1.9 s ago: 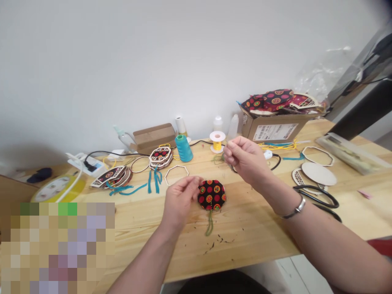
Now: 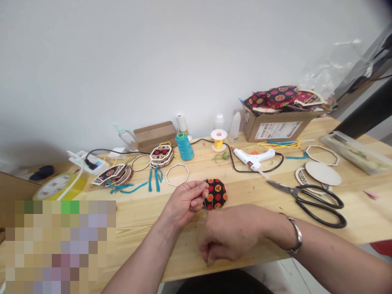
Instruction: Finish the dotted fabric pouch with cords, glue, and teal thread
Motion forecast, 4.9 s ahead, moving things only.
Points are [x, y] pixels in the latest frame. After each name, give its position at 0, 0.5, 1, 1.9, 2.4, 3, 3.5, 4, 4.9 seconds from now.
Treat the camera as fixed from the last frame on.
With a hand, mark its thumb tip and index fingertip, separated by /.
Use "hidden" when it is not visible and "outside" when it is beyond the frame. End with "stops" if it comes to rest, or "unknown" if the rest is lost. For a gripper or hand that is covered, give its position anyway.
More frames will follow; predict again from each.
black-handled scissors: [303, 197] [303, 197] [303, 197] [297, 195] [300, 197] [287, 209] [262, 200] [235, 191] [235, 190]
left hand: [209, 186]/[206, 190] [206, 185]/[206, 188] [209, 186]/[209, 189] [204, 182]/[204, 184] [203, 182]/[203, 184] [204, 182]/[204, 183] [200, 179]/[201, 181] [206, 181]/[205, 184] [208, 182]/[207, 184]
right hand: [213, 258]/[209, 266] [215, 188]/[206, 179] [212, 176]/[212, 180] [309, 199]/[294, 195] [309, 202]/[301, 195] [285, 214]/[280, 204] unknown

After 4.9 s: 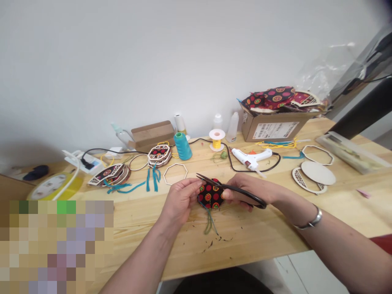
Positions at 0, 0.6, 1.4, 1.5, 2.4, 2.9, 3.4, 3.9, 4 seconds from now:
black-handled scissors: [232, 189] [235, 207] [290, 203] stops
needle with teal thread: [203, 204] [203, 206] [203, 205] [202, 205] [202, 199] [205, 195] [206, 197] [203, 200] [203, 200]
left hand: [205, 181]/[204, 184] [201, 180]/[200, 181] [188, 169]/[200, 179] [182, 168]/[202, 177] [180, 170]/[203, 171] [204, 181]/[210, 176] [208, 183]/[211, 184] [203, 179]/[203, 182] [203, 178]/[203, 181]
right hand: [222, 196]/[239, 203] [224, 222]/[237, 210] [309, 210]/[292, 202] [289, 193]/[286, 194] [199, 185]/[197, 187] [205, 179]/[206, 184] [205, 179]/[208, 182] [215, 180]/[215, 186] [214, 186]/[216, 190]

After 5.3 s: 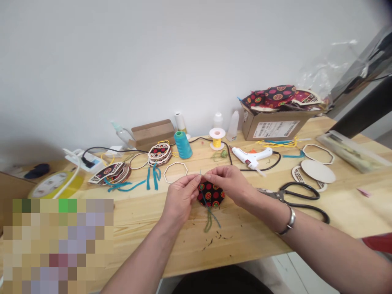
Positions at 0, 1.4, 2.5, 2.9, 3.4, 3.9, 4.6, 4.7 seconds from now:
needle with teal thread: [204, 197] [205, 194] [206, 195] [206, 195] [206, 196] [206, 195] [211, 171] [213, 169]
left hand: [202, 176]/[203, 177] [204, 177]/[204, 181] [207, 180]/[207, 184] [208, 181]/[208, 184] [206, 179]/[205, 185] [208, 181]/[209, 182] [199, 175]/[195, 167] [197, 174]/[198, 173]
right hand: [204, 175]/[205, 181] [205, 174]/[205, 180] [204, 178]/[203, 177] [205, 176]/[207, 179] [205, 180]/[201, 177] [206, 177]/[207, 178] [223, 154]/[224, 157] [223, 154]/[224, 156]

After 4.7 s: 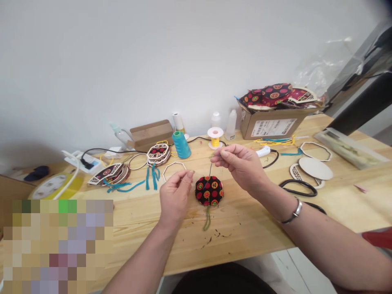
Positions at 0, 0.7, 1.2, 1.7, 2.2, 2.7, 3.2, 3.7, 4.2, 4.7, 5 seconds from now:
needle with teal thread: [210, 168] [200, 181] [196, 172] [203, 186] [199, 189] [197, 178] [199, 187] [199, 188] [198, 193] [200, 197] [198, 194]
left hand: [195, 174]/[196, 172] [200, 176]/[200, 185] [185, 169]/[182, 166] [199, 174]/[207, 181] [203, 180]/[204, 186] [194, 172]/[192, 172] [199, 175]/[204, 186] [201, 178]/[205, 185] [200, 178]/[203, 184] [200, 179]/[200, 181] [196, 176]/[196, 179]
right hand: [221, 153]/[221, 155] [206, 203]/[206, 208] [210, 173]/[212, 177] [209, 181]/[206, 187] [206, 202]/[204, 214] [206, 189]/[207, 194] [206, 189]/[203, 196] [207, 205]/[205, 216] [209, 225]/[207, 237] [211, 237]/[209, 247] [210, 232]/[207, 240]

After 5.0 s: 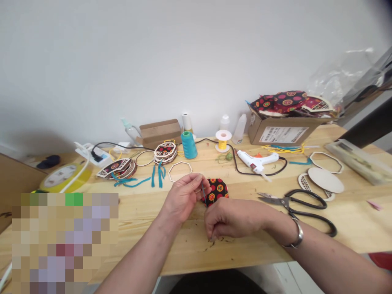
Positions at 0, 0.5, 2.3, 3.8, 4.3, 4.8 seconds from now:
black-handled scissors: [295, 205] [295, 205] hidden [296, 224] [284, 197] [284, 197]
needle with teal thread: [204, 195] [200, 204] [201, 207] [188, 221] [195, 210] [193, 209]
left hand: [204, 177]/[203, 180] [203, 176]/[202, 179] [205, 178]/[205, 182] [194, 186]/[192, 189] [188, 166]/[209, 179] [184, 166]/[208, 182]
right hand: [214, 235]/[211, 243] [275, 213]/[259, 205] unknown

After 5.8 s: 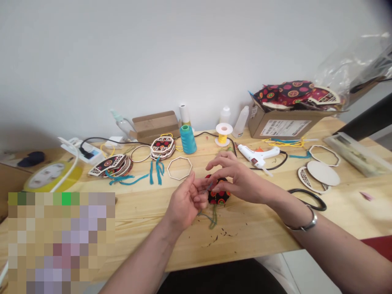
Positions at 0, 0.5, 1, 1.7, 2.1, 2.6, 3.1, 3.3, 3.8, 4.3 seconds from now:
teal thread cone: [188, 139] [188, 139] [188, 139] [188, 139] [188, 139] [188, 139] [188, 139] [187, 140] [203, 136] [203, 134]
needle with teal thread: [203, 210] [203, 210] [202, 209] [195, 204] [193, 202] [191, 201] [191, 200] [192, 201] [195, 201] [195, 202]
left hand: [197, 170]/[215, 180] [197, 170]/[215, 180] [211, 180]/[217, 179] [198, 173]/[199, 176] [195, 171]/[196, 175] [195, 171]/[196, 176] [195, 171]/[196, 176] [196, 171]/[197, 175] [199, 172]/[199, 178] [200, 173]/[202, 178]
right hand: [214, 185]/[210, 188] [211, 183]/[212, 186] [214, 174]/[216, 179] [214, 163]/[209, 167] [207, 171]/[208, 175] [181, 121]/[186, 125] [176, 71]/[180, 77] [178, 129]/[179, 121] [198, 133]/[201, 126] outside/[202, 61]

